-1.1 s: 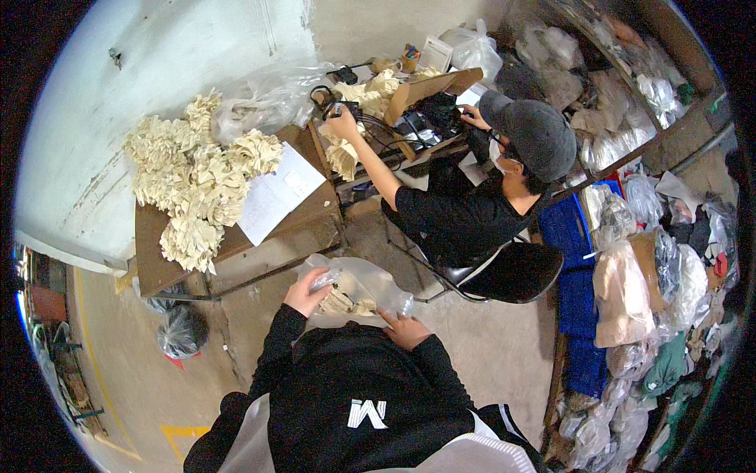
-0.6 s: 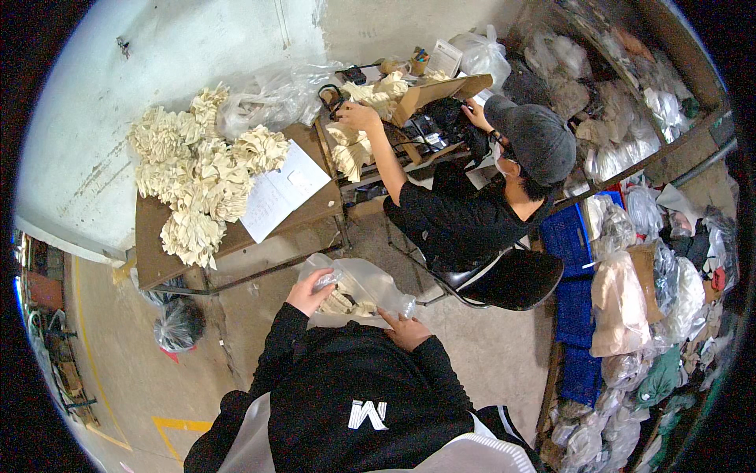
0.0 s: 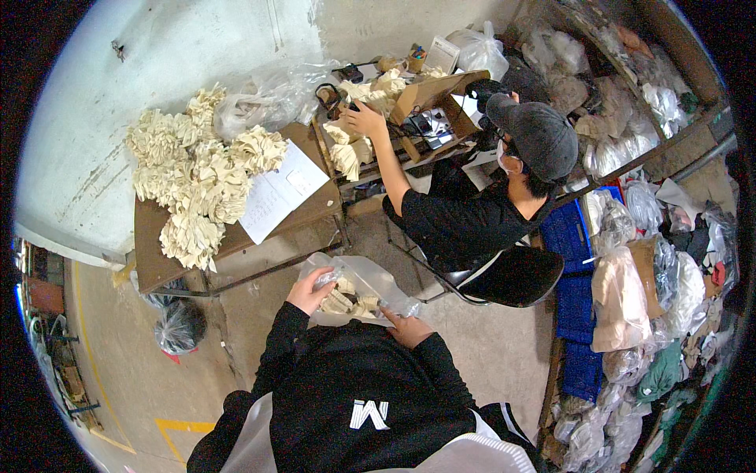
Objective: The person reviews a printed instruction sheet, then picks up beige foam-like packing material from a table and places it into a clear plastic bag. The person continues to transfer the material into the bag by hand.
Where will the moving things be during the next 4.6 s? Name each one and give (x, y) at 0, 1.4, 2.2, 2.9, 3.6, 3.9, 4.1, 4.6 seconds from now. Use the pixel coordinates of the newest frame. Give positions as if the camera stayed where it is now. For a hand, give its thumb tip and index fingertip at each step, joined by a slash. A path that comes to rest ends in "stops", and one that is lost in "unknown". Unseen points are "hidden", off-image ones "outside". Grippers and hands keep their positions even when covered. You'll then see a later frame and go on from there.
left hand: (333, 286)/(330, 270) (348, 295)/(346, 279) (350, 301)/(347, 284) (340, 301)/(335, 283) (322, 296)/(308, 262) (318, 292)/(305, 258) (319, 290)/(312, 258) (327, 292)/(310, 260)
right hand: (389, 331)/(383, 306) (389, 333)/(383, 312) (387, 335)/(381, 315) (407, 313)/(410, 299) (426, 313)/(432, 300) (415, 308)/(414, 295) (426, 303)/(421, 292) (417, 306)/(419, 291)

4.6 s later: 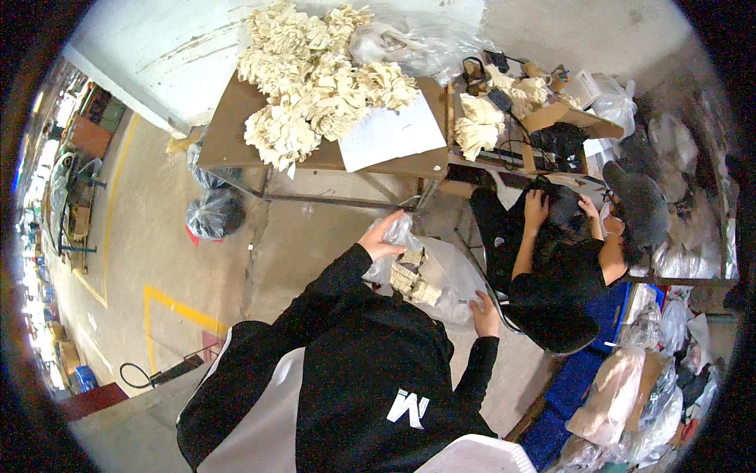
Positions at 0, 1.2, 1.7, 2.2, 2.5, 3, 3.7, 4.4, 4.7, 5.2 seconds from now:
clear plastic bag with beige bundles: (425, 274) (411, 277) (404, 272) (422, 264) (418, 267) (425, 248) (408, 274) (409, 274) (411, 267) (418, 257)
left hand: (403, 250)/(401, 212) (367, 287)/(371, 273) (401, 293)/(415, 272) (401, 227)/(401, 227) (388, 245)/(400, 239) (398, 208)/(397, 186) (358, 249)/(380, 245) (362, 280)/(397, 265) (393, 249)/(385, 223) (391, 233)/(372, 209)
right hand: (471, 303)/(479, 290) (443, 301)/(441, 278) (451, 279)/(452, 281) (469, 268)/(488, 253) (423, 281)/(437, 273) (454, 268)/(481, 257) (430, 310)/(439, 290) (402, 324)/(417, 300) (419, 312)/(445, 314) (468, 318)/(463, 322)

